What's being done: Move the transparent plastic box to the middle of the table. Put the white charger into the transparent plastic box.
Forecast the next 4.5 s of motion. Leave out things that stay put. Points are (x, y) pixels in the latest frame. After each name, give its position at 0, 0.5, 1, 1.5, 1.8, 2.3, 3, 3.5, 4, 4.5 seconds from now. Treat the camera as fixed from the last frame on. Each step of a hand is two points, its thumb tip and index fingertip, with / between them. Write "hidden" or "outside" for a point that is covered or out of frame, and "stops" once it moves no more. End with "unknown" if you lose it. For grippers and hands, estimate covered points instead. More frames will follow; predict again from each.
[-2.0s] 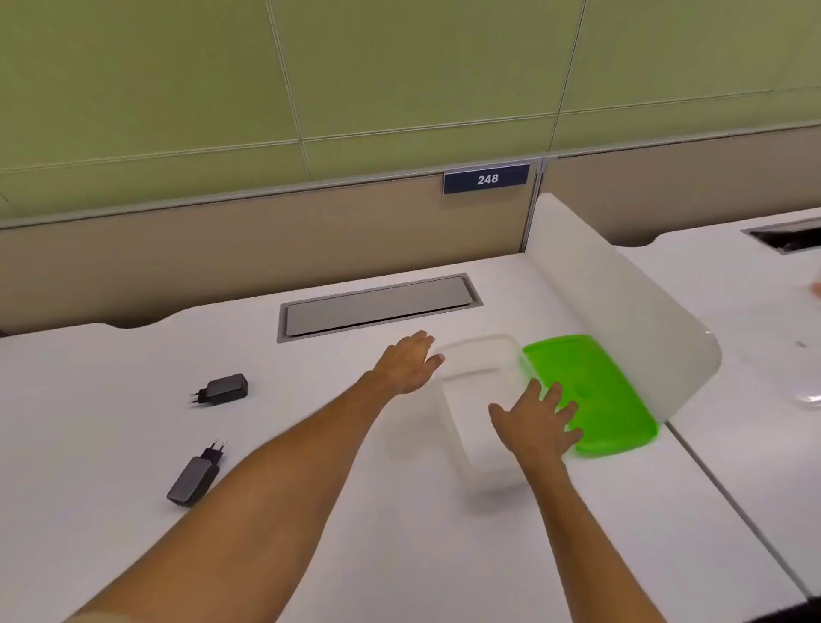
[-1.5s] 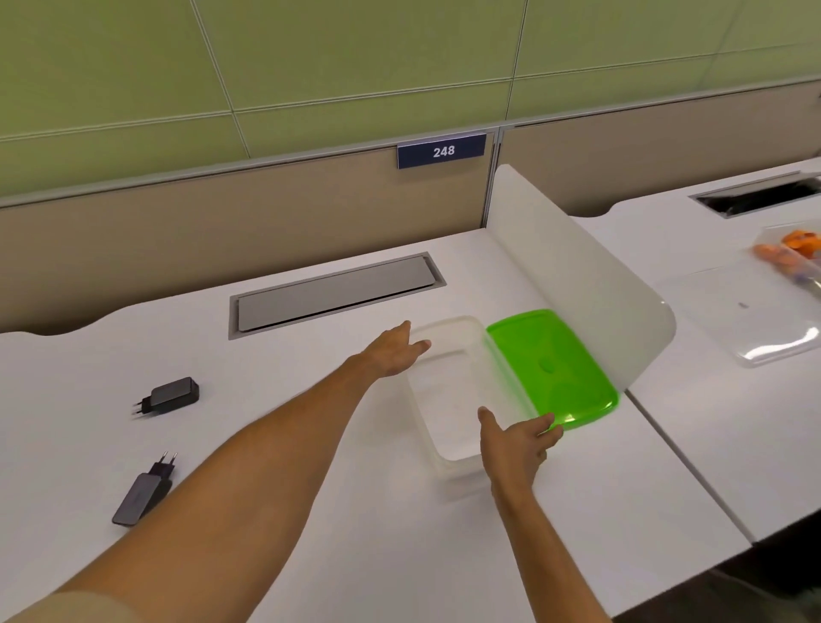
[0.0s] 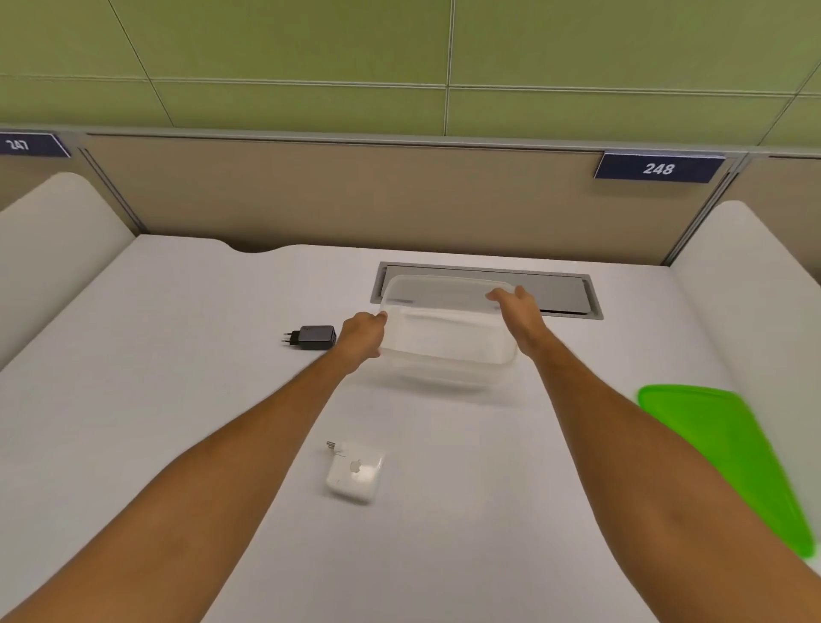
white charger: (354, 471) (354, 471) (354, 471) (354, 471) (354, 471) (355, 472) (397, 391) (423, 317) (452, 340) (449, 343)
left hand: (382, 312)/(382, 331) (377, 320)/(380, 339) (362, 351)/(367, 356) (341, 398)/(346, 387) (341, 406)/(346, 393) (348, 403)/(352, 387) (362, 423)/(354, 388) stops
right hand: (489, 293)/(515, 289) (486, 296)/(512, 294) (481, 298)/(512, 285) (373, 433)/(390, 383) (339, 513)/(359, 435) (357, 499)/(363, 438) (392, 414)/(411, 362) (416, 338)/(443, 309) (454, 362)/(470, 331) (451, 365)/(470, 336)

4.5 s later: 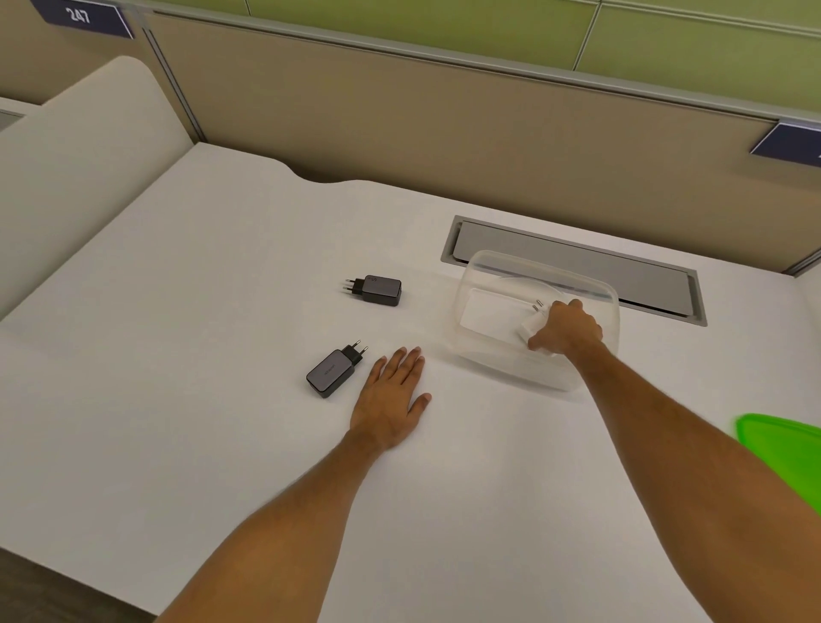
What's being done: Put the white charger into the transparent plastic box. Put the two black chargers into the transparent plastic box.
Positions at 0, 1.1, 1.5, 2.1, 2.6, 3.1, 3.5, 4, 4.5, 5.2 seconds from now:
black charger: (332, 371) (330, 374) (346, 343) (372, 292) (492, 278) (486, 323) (491, 329) stops
black charger: (378, 289) (378, 289) (378, 289) (378, 289) (378, 289) (378, 289) (378, 289) (375, 290) (369, 290) (401, 250)
right hand: (528, 350)/(554, 320) (361, 371)/(339, 351) unknown

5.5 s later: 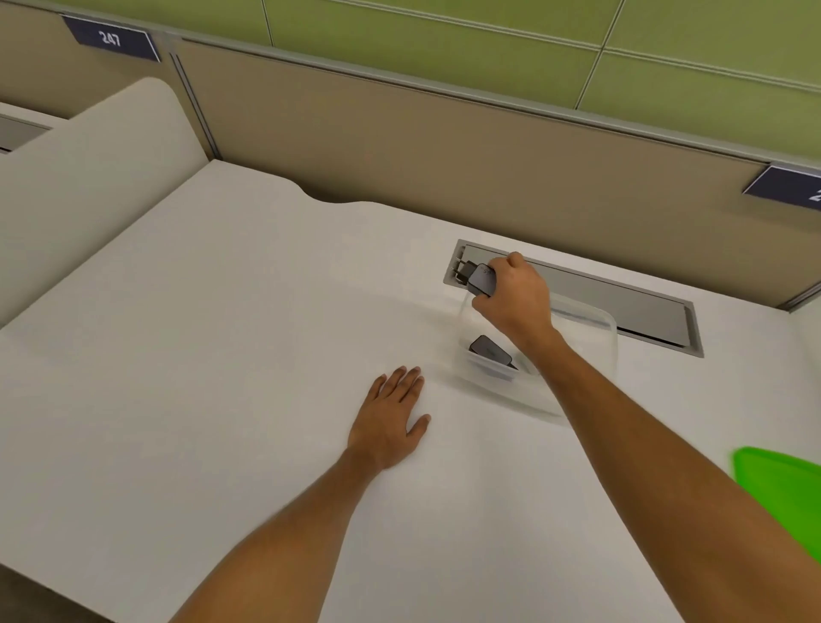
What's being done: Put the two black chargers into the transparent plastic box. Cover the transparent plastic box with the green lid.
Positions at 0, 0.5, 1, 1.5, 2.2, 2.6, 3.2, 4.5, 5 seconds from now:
black charger: (480, 277) (503, 319) (493, 323) (500, 328) (500, 328) (500, 328) (500, 328) hidden hidden
green lid: (782, 491) (782, 491) (782, 491) (782, 491) (782, 491) (782, 491) outside (713, 360) (594, 321)
left hand: (426, 412)/(419, 373) (426, 412)/(418, 374) (425, 412)/(418, 375) (426, 414)/(419, 375) (449, 431)/(436, 396) (533, 503)/(517, 483) (647, 534)/(641, 508) (569, 306)/(557, 266) (481, 287)/(479, 272)
right hand: (484, 298)/(492, 278) (512, 334)/(515, 314) (505, 332)/(506, 318) (528, 323)/(523, 309) (696, 469)/(701, 454) (754, 562)/(775, 571) (791, 619)/(792, 619) outside (656, 327)/(659, 299)

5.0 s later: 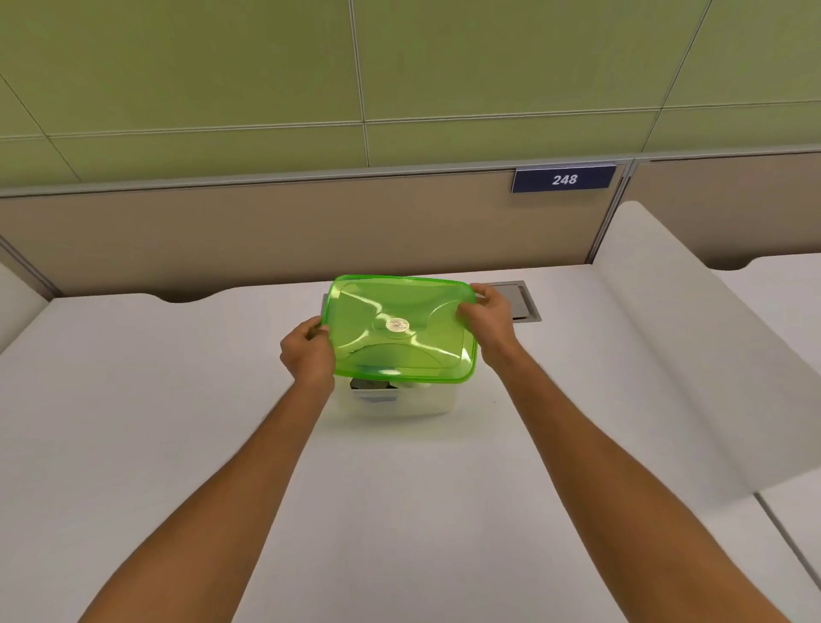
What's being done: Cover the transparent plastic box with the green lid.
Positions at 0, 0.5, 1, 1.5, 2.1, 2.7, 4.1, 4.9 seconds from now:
green lid: (399, 328) (393, 346) (399, 353) (399, 356) (401, 357) (403, 360) (407, 367) (409, 368)
left hand: (325, 331)/(321, 319) (318, 351)/(327, 350) (325, 352)/(325, 350) (324, 358)/(328, 377) (326, 363)/(332, 389) (326, 352)/(321, 351) (338, 317)/(339, 327) (332, 311)/(338, 331)
right hand: (460, 314)/(459, 292) (447, 326)/(459, 306) (450, 326)/(458, 312) (451, 325)/(467, 334) (456, 329)/(466, 347) (459, 331)/(466, 345) (442, 308)/(444, 312) (443, 307)/(454, 321)

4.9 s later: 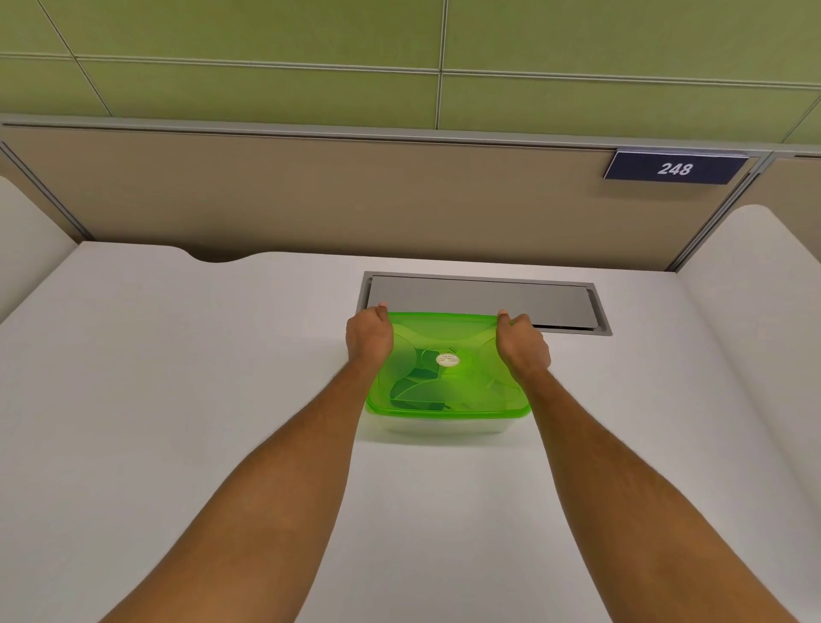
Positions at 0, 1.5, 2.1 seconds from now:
left hand: (378, 301)/(381, 322) (384, 315)/(369, 328) (383, 318)/(375, 330)
right hand: (506, 311)/(514, 326) (510, 314)/(509, 338) (512, 318)/(507, 348)

